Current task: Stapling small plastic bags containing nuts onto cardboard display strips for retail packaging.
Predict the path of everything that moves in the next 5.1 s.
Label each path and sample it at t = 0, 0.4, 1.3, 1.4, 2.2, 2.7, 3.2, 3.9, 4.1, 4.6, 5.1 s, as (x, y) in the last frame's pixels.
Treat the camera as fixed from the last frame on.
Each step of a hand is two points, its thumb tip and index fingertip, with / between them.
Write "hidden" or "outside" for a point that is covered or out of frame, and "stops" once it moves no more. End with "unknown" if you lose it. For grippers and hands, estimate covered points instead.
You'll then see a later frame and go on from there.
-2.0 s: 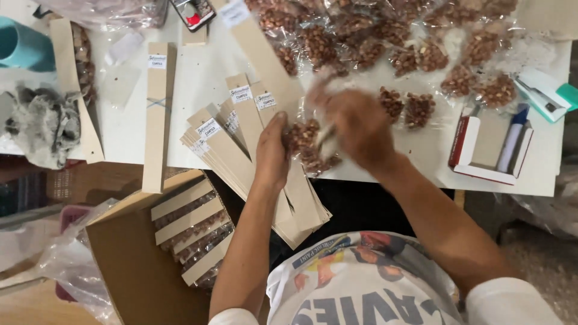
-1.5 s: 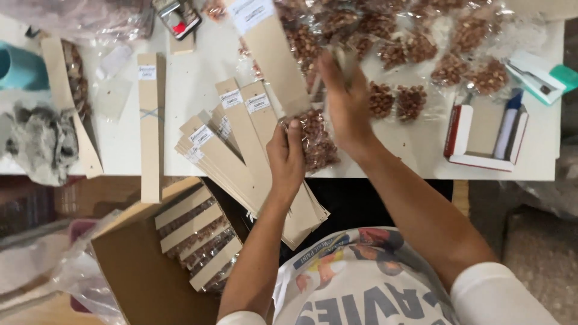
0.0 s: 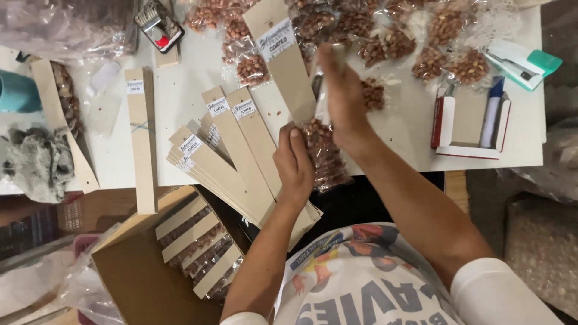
beige stapler: (327, 72) (349, 80) (317, 72) (303, 74) (346, 81) (292, 54) (274, 50) (355, 137) (338, 125) (306, 49) (288, 58)
labelled cardboard display strip: (299, 95) (305, 102) (288, 102) (302, 103) (255, 91) (265, 92) (285, 95) (263, 109) (262, 105) (251, 106) (268, 101)
small bag of nuts: hidden hidden hidden hidden (296, 121) (281, 107) (295, 115) (265, 104) (268, 102) (263, 111) hidden
left hand: (294, 131)/(305, 126) (303, 133)/(309, 123) (284, 123)/(301, 136) (298, 127)/(309, 131) (244, 103)/(245, 95) (261, 97)/(273, 102) (282, 105)/(293, 101) (241, 99)/(237, 95) (243, 99)/(238, 96) (234, 102)/(228, 94) (239, 98)/(252, 90)
right hand: (329, 50)/(316, 76) (345, 73)/(336, 89) (300, 64)/(297, 80) (297, 43)/(291, 71) (319, 99)/(318, 93) (270, 79)/(281, 65) (274, 15)/(266, 46) (338, 166)/(326, 147) (320, 152)/(317, 132) (292, 69)/(305, 43) (269, 79)/(276, 76)

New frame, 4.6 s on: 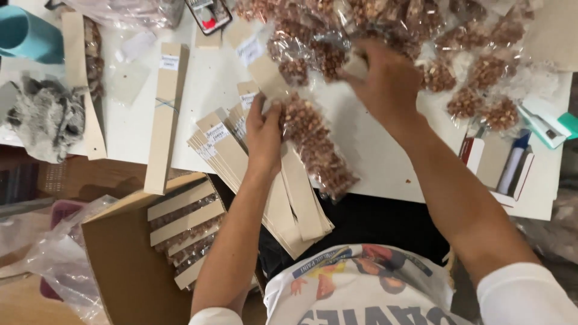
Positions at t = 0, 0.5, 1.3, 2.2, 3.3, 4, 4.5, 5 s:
beige stapler: (355, 65) (347, 71) (310, 49) (315, 33) hidden (394, 43) (343, 145) (360, 177)
labelled cardboard display strip: (289, 108) (309, 108) (312, 130) (314, 131) (151, 273) hidden hidden hidden
labelled cardboard display strip: (278, 176) (278, 176) (278, 176) (278, 176) (278, 176) (278, 176) (260, 169) (261, 176)
small bag of nuts: hidden hidden hidden hidden hidden hidden (358, 122) (366, 134)
left hand: (275, 101)/(266, 91) (284, 99)/(293, 93) (292, 110)/(304, 112) (287, 105)/(302, 101) (149, 277)/(157, 267) (293, 205)/(284, 210) (299, 215)/(262, 199) (288, 226)/(258, 207)
right hand: (336, 81)/(355, 59) (324, 88)/(328, 85) (302, 45)/(310, 49) (286, 34)/(297, 58) unknown

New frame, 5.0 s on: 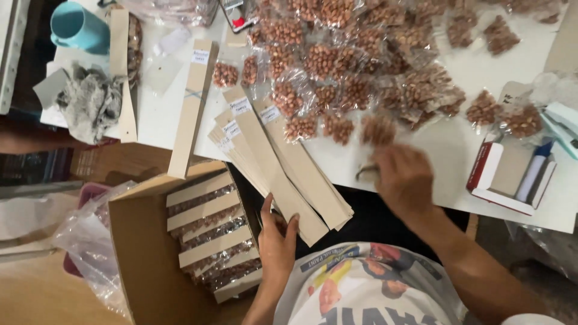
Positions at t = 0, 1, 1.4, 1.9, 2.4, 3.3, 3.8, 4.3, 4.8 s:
beige stapler: (368, 173) (328, 128) (315, 85) (278, 93) (305, 99) (311, 96) (290, 98) (265, 71) (287, 72)
labelled cardboard display strip: (274, 167) (271, 72) (256, 62) (234, 61) (229, 61) (213, 77) (240, 71) (236, 67) (215, 67)
small bag of nuts: (377, 132) (307, 168) (298, 148) (283, 143) (279, 142) hidden hidden hidden hidden
small bag of nuts: hidden hidden hidden hidden hidden (299, 120) (285, 139) (277, 136) (270, 141)
left hand: (296, 217)/(268, 197) (301, 142)/(313, 139) (283, 133)/(291, 132) (275, 142)/(253, 119) (256, 126)/(267, 124) (255, 131)/(266, 137) (253, 112)/(280, 120) (267, 127)/(278, 125) (244, 117)/(249, 114)
right hand: (363, 159)/(377, 152) (309, 138)/(313, 112) (281, 101)/(289, 100) (272, 63)/(279, 98) (288, 116)/(290, 110) (307, 115)/(312, 102) (278, 119)/(284, 101) (256, 50)/(263, 74) (269, 95)/(270, 88)

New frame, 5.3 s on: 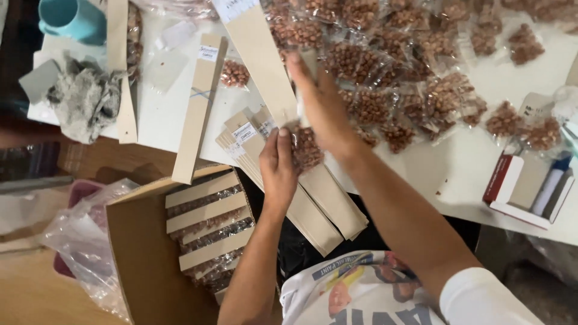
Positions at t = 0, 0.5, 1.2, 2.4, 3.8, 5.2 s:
beige stapler: (306, 81) (341, 93) (364, 108) (422, 226) (399, 119) (486, 50)
labelled cardboard display strip: (269, 72) (270, 94) (286, 92) (317, 100) (326, 110) (362, 94)
small bag of nuts: (305, 144) (309, 153) (317, 156) hidden hidden hidden
small bag of nuts: hidden hidden (356, 146) (342, 146) hidden hidden
left hand: (283, 130)/(299, 140) (290, 132)/(276, 128) (295, 133)/(289, 127) (322, 127)/(314, 117) (329, 124)/(319, 115) (357, 97)/(341, 89)
right hand: (294, 65)/(287, 79) (336, 103)/(345, 81) (337, 123)/(341, 111) (417, 206)/(415, 203) (410, 119)/(403, 106) (458, 59)/(471, 30)

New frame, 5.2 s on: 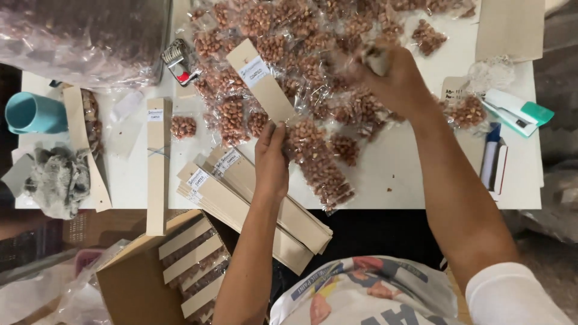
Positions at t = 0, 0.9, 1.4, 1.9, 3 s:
beige stapler: (377, 60) (317, 75) (313, 106) (336, 54) (327, 69)
labelled cardboard display strip: (289, 122) (319, 126) (298, 132) (317, 131) (321, 137)
left hand: (280, 128)/(274, 121) (317, 126)/(324, 128) (269, 116)/(283, 111) (299, 116)/(312, 113) (295, 106)/(312, 109)
right hand: (358, 73)/(357, 48) (321, 42)/(302, 73) (309, 98)/(301, 84) (321, 43)/(313, 66) (309, 89)/(318, 84)

